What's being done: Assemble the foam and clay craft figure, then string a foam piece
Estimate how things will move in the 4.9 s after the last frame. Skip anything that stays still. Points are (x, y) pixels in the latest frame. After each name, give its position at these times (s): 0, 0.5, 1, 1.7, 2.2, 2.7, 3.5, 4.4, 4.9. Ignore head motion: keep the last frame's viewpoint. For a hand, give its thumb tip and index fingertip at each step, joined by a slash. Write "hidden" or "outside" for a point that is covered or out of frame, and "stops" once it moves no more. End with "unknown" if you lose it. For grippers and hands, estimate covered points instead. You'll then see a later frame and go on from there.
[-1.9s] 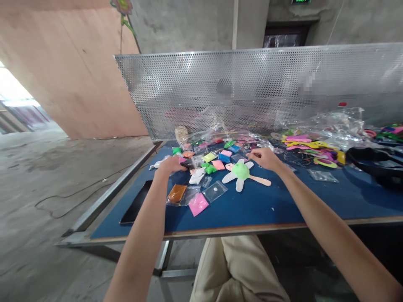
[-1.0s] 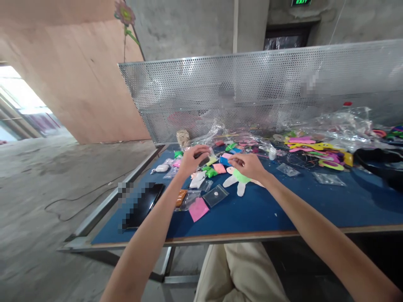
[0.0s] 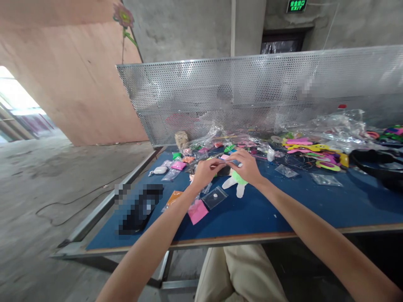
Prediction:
small clear bag of black clay: (220, 169) (220, 169) (219, 170) (219, 172) (219, 173) (220, 174) (214, 175) (216, 170) (214, 168)
left hand: (224, 164)/(226, 164) (225, 165)/(226, 165) (225, 166)/(227, 166) (224, 166)/(225, 167) (223, 166)/(222, 166) (221, 168)/(220, 171) (212, 167)/(207, 172) (216, 162)/(215, 166) (220, 169)/(219, 169)
right hand: (228, 162)/(226, 162) (228, 163)/(227, 162) (229, 164)/(227, 163) (229, 167)/(232, 166) (227, 167)/(228, 165) (225, 169)/(225, 168) (222, 173)/(221, 173) (224, 169)/(220, 170) (227, 168)/(221, 169)

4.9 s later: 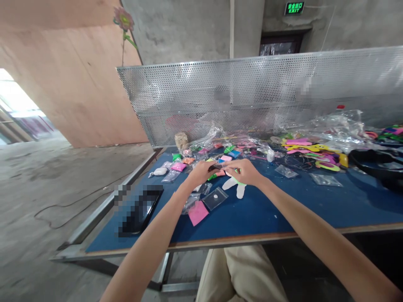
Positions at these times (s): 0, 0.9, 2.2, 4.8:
green clay dragonfly figure with white wings: (239, 180) (239, 180) (239, 180) (249, 173)
small clear bag of black clay: (214, 169) (217, 170) (205, 166) (212, 178)
left hand: (220, 170)/(219, 170) (223, 172)/(221, 173) (211, 165)/(206, 160) (221, 181)/(223, 182)
right hand: (227, 169)/(222, 170) (227, 167)/(223, 166) (235, 161)/(231, 161) (250, 164)/(244, 161)

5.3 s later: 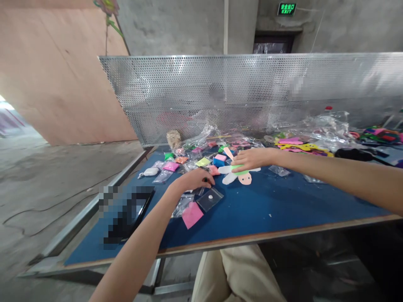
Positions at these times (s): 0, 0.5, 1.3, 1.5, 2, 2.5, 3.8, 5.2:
green clay dragonfly figure with white wings: (240, 171) (232, 172) stops
small clear bag of black clay: (205, 182) (206, 168) (205, 168) (204, 167) (200, 170) (207, 163) (211, 167) (200, 172)
left hand: (212, 187)/(215, 186) (212, 166)/(216, 162) (213, 161)/(218, 153) (211, 169)/(212, 162) (205, 169)/(207, 167) (213, 163)/(213, 163) (220, 169)/(218, 169) (196, 169)/(201, 159)
right hand: (243, 165)/(235, 174) (232, 166)/(225, 172) (217, 161)/(211, 160) (232, 153)/(223, 148) (235, 157)/(228, 153) (230, 160)/(226, 161) (224, 167)/(222, 166) (232, 162)/(226, 153)

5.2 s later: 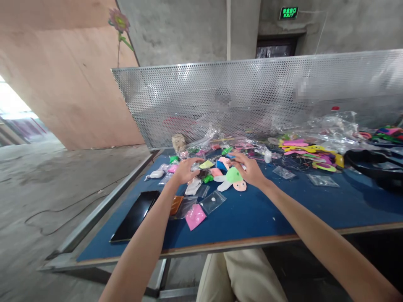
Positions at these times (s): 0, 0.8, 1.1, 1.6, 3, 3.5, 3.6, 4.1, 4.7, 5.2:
tiny black clay piece: (230, 161) (221, 167) (222, 167) (223, 169) (226, 168) (223, 169) stops
left hand: (199, 171)/(204, 162) (226, 170)/(223, 156) (223, 167)/(227, 156) (222, 169)/(226, 173) (226, 170)/(228, 172) (222, 168)/(224, 175) (222, 169)/(226, 175) (221, 167)/(223, 175) (221, 168)/(224, 176) (220, 168)/(227, 173)
right hand: (234, 164)/(228, 155) (225, 173)/(219, 165) (228, 170)/(222, 165) (228, 171)/(223, 166) (227, 170)/(222, 165) (227, 170)/(223, 166) stops

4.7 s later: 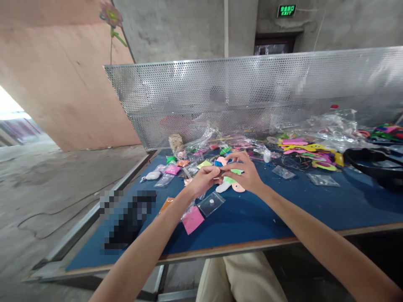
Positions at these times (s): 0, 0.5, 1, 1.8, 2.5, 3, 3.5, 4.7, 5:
right hand: (224, 174)/(221, 170) (223, 173)/(221, 170) (223, 172)/(222, 169) (226, 172)/(221, 169) (227, 167)/(221, 161) (226, 171)/(221, 166) (224, 174)/(219, 170) stops

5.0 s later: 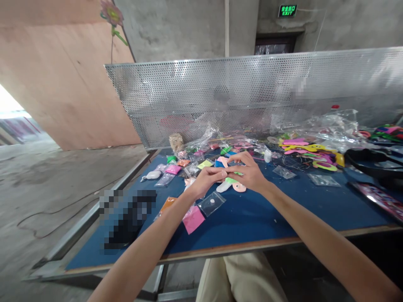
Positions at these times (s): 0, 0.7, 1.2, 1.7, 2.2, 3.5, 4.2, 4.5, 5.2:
tiny black clay piece: (226, 173) (236, 172) (242, 183) (241, 186) (240, 184) hidden hidden hidden hidden
left hand: (226, 174)/(230, 173) (227, 172)/(229, 177) (231, 181)/(233, 183) (232, 183)/(233, 185) (239, 186)/(239, 186) (213, 166)/(215, 166) (208, 169)/(207, 170) (207, 172)/(205, 171) (204, 164)/(204, 163)
right hand: (228, 174)/(222, 172) (238, 176)/(235, 172) (245, 187)/(242, 184) (242, 191)/(242, 188) (242, 188)/(240, 184) (249, 154)/(243, 150) (242, 165)/(234, 162) (243, 162)/(237, 161) (240, 167)/(233, 164)

